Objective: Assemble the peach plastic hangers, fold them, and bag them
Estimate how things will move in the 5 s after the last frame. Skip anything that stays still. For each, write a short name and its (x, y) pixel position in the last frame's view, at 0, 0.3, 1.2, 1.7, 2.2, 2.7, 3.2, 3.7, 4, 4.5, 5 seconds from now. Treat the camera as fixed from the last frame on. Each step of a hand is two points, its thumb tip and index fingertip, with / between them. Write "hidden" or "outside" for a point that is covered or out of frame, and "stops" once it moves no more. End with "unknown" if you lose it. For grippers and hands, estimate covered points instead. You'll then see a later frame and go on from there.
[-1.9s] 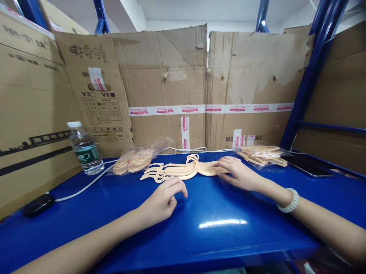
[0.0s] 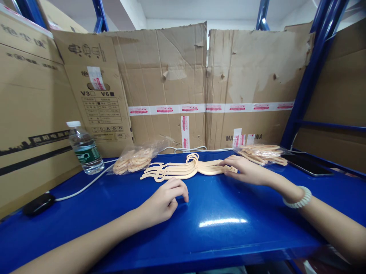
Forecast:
left hand: (170, 200)/(187, 204) (171, 200)/(187, 204) (170, 200)/(186, 204) (176, 202)/(183, 205) (175, 202)/(180, 202) (175, 201)/(181, 205) (176, 200)/(181, 205) (175, 200)/(181, 206) (174, 195)/(180, 202) (170, 191)/(175, 199) (172, 191)/(176, 204)
right hand: (224, 172)/(220, 168) (225, 171)/(220, 167) (226, 171)/(221, 167) (226, 172)/(221, 168) (226, 174)/(221, 169) (226, 173)/(221, 168) (227, 173)/(221, 169) (227, 173)/(221, 169) (230, 173)/(223, 169) (225, 173)/(224, 174) (227, 173)/(229, 174)

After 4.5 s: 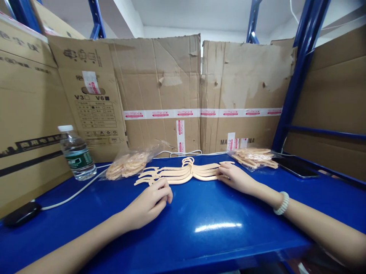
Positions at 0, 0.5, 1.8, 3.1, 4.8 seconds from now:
peach folding plastic hanger: (192, 175) (192, 171) (190, 170) (192, 196) (199, 198)
left hand: (165, 196)/(170, 205) (166, 197)/(170, 210) (169, 189)/(176, 178) (176, 186)/(173, 185) unknown
right hand: (219, 176)/(219, 178) (221, 177)/(223, 178) (219, 180)/(219, 179) (206, 181)/(205, 169) (198, 190)/(193, 179)

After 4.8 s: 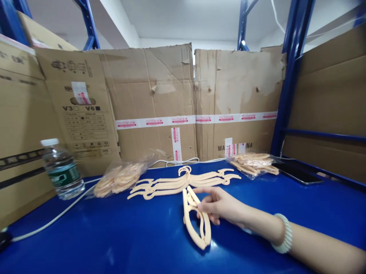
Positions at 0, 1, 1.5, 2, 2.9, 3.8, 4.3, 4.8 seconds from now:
peach folding plastic hanger: (197, 218) (194, 221) (188, 215) (184, 222) (174, 220) stops
right hand: (195, 210)/(190, 195) (193, 208)/(191, 195) (194, 225)/(186, 204) (193, 223)/(191, 203) (212, 183)/(209, 183) (221, 182)/(219, 183) (220, 184)/(217, 182) (221, 187)/(215, 185)

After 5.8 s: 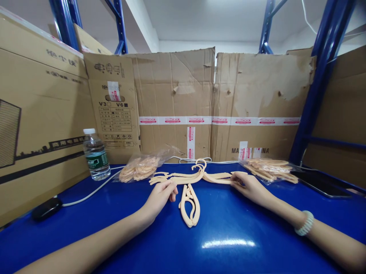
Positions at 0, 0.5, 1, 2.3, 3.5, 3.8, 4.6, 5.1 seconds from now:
peach folding plastic hanger: (202, 175) (208, 165) (202, 172) (201, 174) (207, 212) (207, 211) (208, 206) (208, 204)
left hand: (178, 184)/(177, 193) (176, 190)/(178, 182) (182, 193)/(176, 170) (183, 187)/(185, 181) (196, 199)/(191, 184) (198, 203)/(193, 201) (198, 205)/(203, 202) (202, 219)/(208, 199)
right hand: (232, 182)/(232, 184) (236, 176)/(237, 178) (232, 180)/(230, 179) (231, 183)/(224, 175) (219, 200)/(220, 189) (216, 210)/(212, 213) (220, 204)/(218, 213) (221, 204)/(219, 211)

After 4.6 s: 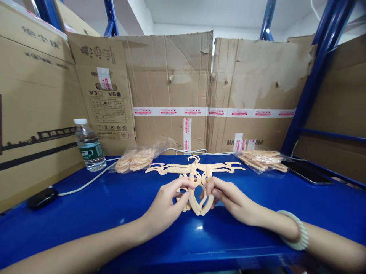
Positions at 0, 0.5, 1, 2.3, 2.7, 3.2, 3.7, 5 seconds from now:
left hand: (191, 191)/(196, 189) (194, 204)/(201, 186) (191, 207)/(204, 200) (193, 214)/(201, 194) (192, 215)/(203, 199) (180, 185)/(186, 179) (171, 179)/(177, 173) (170, 183)/(177, 173)
right hand: (212, 190)/(210, 198) (213, 190)/(211, 197) (211, 189)/(200, 185) (205, 205)/(198, 179) (206, 208)/(197, 182) (217, 179)/(210, 169) (227, 173)/(220, 168) (223, 177)/(218, 171)

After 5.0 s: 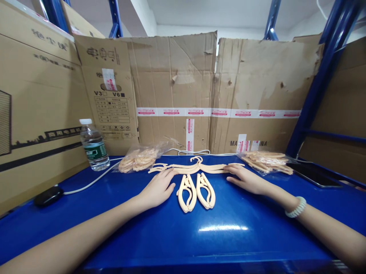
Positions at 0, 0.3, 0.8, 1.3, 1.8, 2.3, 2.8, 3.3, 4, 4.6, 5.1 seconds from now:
peach folding plastic hanger: (200, 167) (200, 167) (201, 165) (208, 151) (200, 161) (201, 164) (202, 167) (204, 198) (206, 190) (206, 190) (225, 189)
left hand: (173, 183)/(180, 174) (173, 183)/(181, 174) (175, 182)/(183, 175) (175, 174)/(168, 162) (178, 177)/(179, 168) (177, 171)/(176, 175) (177, 171)/(177, 168) (191, 180)/(190, 176) (197, 190)/(193, 185) (197, 189)/(194, 182) (190, 190)/(192, 180)
right hand: (226, 178)/(221, 172) (227, 176)/(222, 172) (226, 173)/(227, 175) (233, 163)/(231, 162) (230, 173)/(218, 168) (233, 168)/(226, 168) (231, 168)/(226, 162) (217, 192)/(215, 181) (210, 197)/(205, 177) (212, 193)/(204, 174) (226, 184)/(218, 170)

